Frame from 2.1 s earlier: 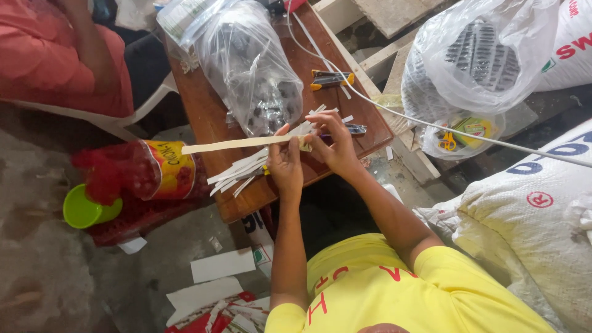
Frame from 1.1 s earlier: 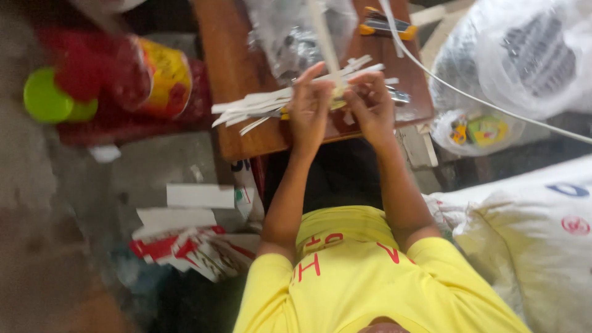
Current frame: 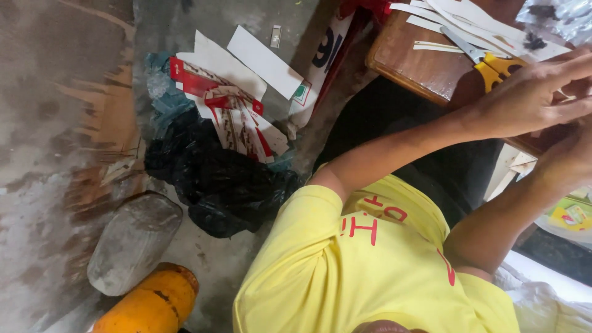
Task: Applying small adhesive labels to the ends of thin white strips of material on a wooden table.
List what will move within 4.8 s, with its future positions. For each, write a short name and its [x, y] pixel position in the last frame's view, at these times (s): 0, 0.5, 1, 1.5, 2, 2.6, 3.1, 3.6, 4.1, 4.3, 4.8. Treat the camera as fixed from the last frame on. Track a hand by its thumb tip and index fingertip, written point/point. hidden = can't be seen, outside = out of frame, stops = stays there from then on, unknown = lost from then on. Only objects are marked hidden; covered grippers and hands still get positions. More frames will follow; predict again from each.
right hand: [586, 106]/[575, 89] outside outside outside outside outside outside outside outside outside outside

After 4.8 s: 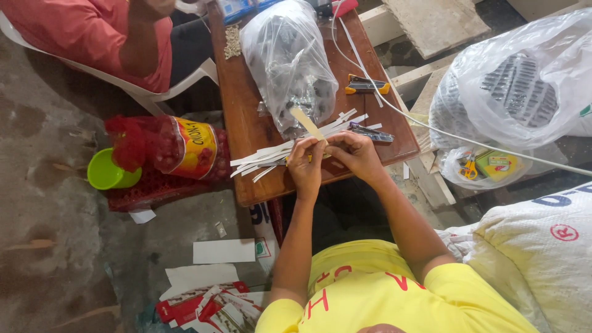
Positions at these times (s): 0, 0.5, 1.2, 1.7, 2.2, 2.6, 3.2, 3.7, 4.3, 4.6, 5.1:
long tan cardboard strip: [309, 125] [301, 124] [302, 131] [305, 126] [301, 116] [298, 102] [260, 110] [191, 156] [196, 145] [202, 145] [208, 139]
left hand: [323, 142]/[318, 139] [324, 142]/[319, 140] [323, 143]/[317, 142] [330, 141]/[322, 139] [328, 142]/[323, 140] [319, 136]/[313, 128] [296, 142]/[283, 135] [256, 167]/[250, 163] [259, 166]/[249, 162] [261, 166]/[251, 162] [266, 161]/[250, 159]
right hand: [326, 150]/[326, 143] [328, 151]/[328, 147] [327, 151]/[326, 142] [327, 147]/[329, 142] [330, 150]/[330, 144] [332, 138]/[329, 140] [337, 135]/[330, 137] [319, 126]/[308, 126] [288, 133]/[288, 118] [287, 135]/[289, 120] [286, 131]/[287, 129]

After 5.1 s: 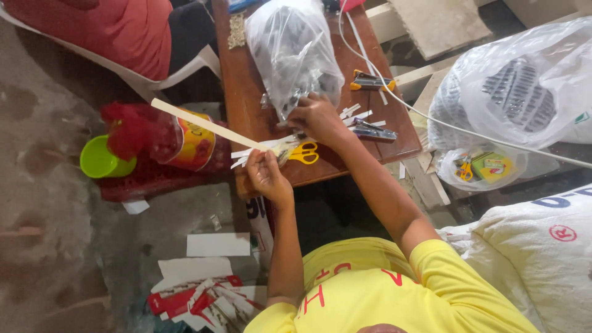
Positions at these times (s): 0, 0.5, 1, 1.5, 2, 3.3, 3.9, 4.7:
long tan cardboard strip: [213, 128] [263, 93] [291, 108] [320, 97] [344, 80] [326, 99] stops
small clear packet with dark contents: hidden [334, 116] [353, 130] [338, 141] [341, 142] [347, 127] [328, 132] [324, 135]
left hand: [270, 153]/[254, 150] [306, 142]/[291, 134] [314, 140]/[307, 133] [323, 142]/[317, 127] [330, 146]/[324, 129] [320, 141]/[313, 124] [323, 143]/[314, 122] [324, 140]/[321, 130]
right hand: [291, 124]/[292, 121] [335, 113]/[335, 113] [355, 125]/[356, 126] [341, 137]/[341, 135] [339, 137]/[338, 133] [349, 116]/[349, 115] [324, 124]/[332, 122] [320, 124]/[332, 120]

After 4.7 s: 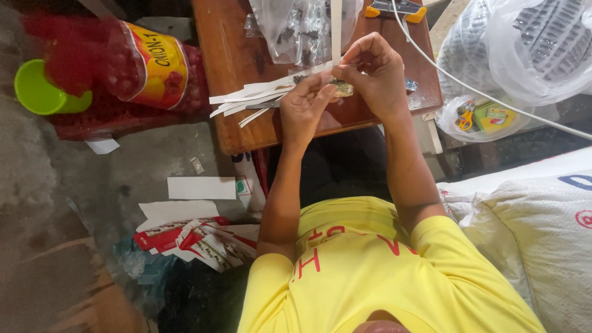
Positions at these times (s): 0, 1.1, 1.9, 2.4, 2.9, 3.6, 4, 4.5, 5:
long tan cardboard strip: [336, 28] [330, 25] [333, 28] [344, 29] [370, 28] [355, 27] [204, 25] [162, 77] [165, 64]
purple and metal stapler: [410, 85] hidden [380, 74] [366, 83] [357, 85] [374, 79] [371, 79] [392, 82] [392, 82]
small clear packet with dark contents: [335, 81] [333, 81] [336, 84] [337, 85] [335, 85] [343, 88] [287, 77] [270, 97] [270, 94]
left hand: [333, 88]/[329, 74] [333, 88]/[332, 77] [333, 89]/[331, 77] [337, 93]/[336, 84] [335, 93]/[335, 85] [336, 93]/[335, 84] [284, 87]/[280, 83] [268, 105]/[264, 100] [269, 104]/[267, 99]
right hand: [331, 67]/[349, 62] [344, 68]/[356, 46] [371, 81]/[380, 57] [347, 101]/[348, 68] [337, 99]/[351, 82] [364, 91]/[363, 58] [362, 99]/[365, 58] [326, 71]/[311, 62] [302, 84]/[298, 72]

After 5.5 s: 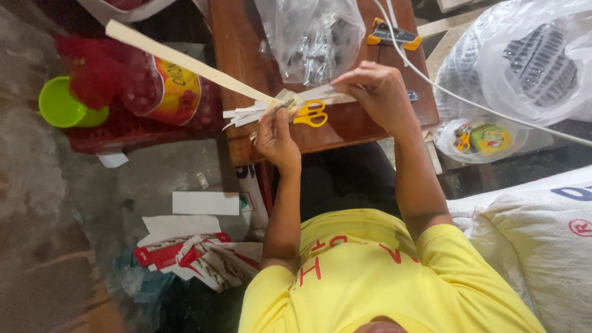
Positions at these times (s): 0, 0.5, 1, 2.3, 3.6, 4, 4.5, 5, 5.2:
long tan cardboard strip: [194, 67] [343, 42] [357, 44] [357, 56] [341, 58] [342, 61] [349, 64] [353, 64] [368, 65]
purple and metal stapler: [411, 95] hidden hidden hidden [379, 94] [391, 92] [385, 95] [377, 108] [376, 114]
small clear packet with dark contents: [285, 100] [352, 105] [360, 111] [363, 120] [350, 117] [352, 120] [356, 124] hidden hidden
small clear packet with dark contents: [337, 91] [379, 95] [362, 97] [363, 108] [349, 106] [351, 111] [354, 115] [356, 116] [357, 121]
left hand: [283, 113]/[279, 108] [343, 108]/[343, 102] [354, 119]/[352, 107] [355, 114]/[355, 110] [342, 116]/[342, 107] [343, 117]/[344, 111] [347, 120]/[349, 113] [351, 121]/[350, 113] [355, 123]/[355, 114]
right hand: [337, 86]/[334, 83] [386, 84]/[377, 62] [357, 91]/[374, 46] [357, 100]/[368, 60] [376, 105]/[380, 78] [375, 114]/[384, 77] [364, 107]/[371, 84] [366, 125]/[362, 88] [363, 130]/[364, 97]

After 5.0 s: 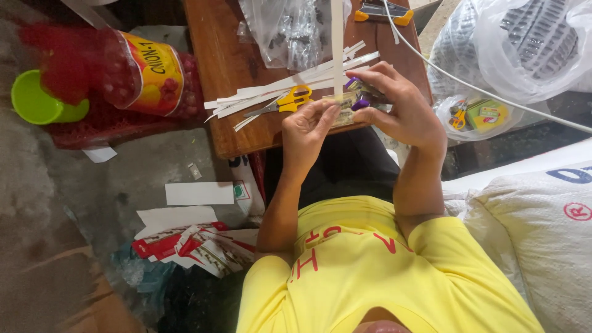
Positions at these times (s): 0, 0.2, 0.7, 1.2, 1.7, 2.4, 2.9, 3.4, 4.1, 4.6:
long tan cardboard strip: [338, 46] [354, 47] [409, 66] [403, 53] [224, 40] [186, 46] [234, 67] [288, 21] [332, 80] [341, 62]
purple and metal stapler: [364, 95] [364, 102] [362, 107] [357, 106] [347, 84] [355, 83] [361, 82] stops
small clear packet with dark contents: [343, 105] [344, 110] [342, 109] [340, 108] [275, 94] [264, 93] [308, 109] [341, 105] [355, 123] [355, 131]
small clear packet with dark contents: hidden hidden hidden hidden hidden hidden [333, 75] [348, 81] [360, 106] [362, 117]
left hand: [337, 110]/[337, 101] [342, 112]/[342, 103] [340, 114]/[344, 105] [336, 115]/[340, 103] [268, 102]/[267, 95] [256, 103]/[257, 96] [298, 112]/[299, 108] [329, 110]/[331, 108] [347, 124]/[346, 121] [347, 129]/[346, 126]
right hand: [353, 115]/[348, 73] [351, 119]/[351, 83] [343, 125]/[344, 101] [341, 120]/[341, 99] [339, 102]/[338, 64] [304, 60]/[306, 59] [334, 52]/[323, 57] [350, 62]/[342, 55] [364, 107]/[357, 101] [358, 117]/[358, 115]

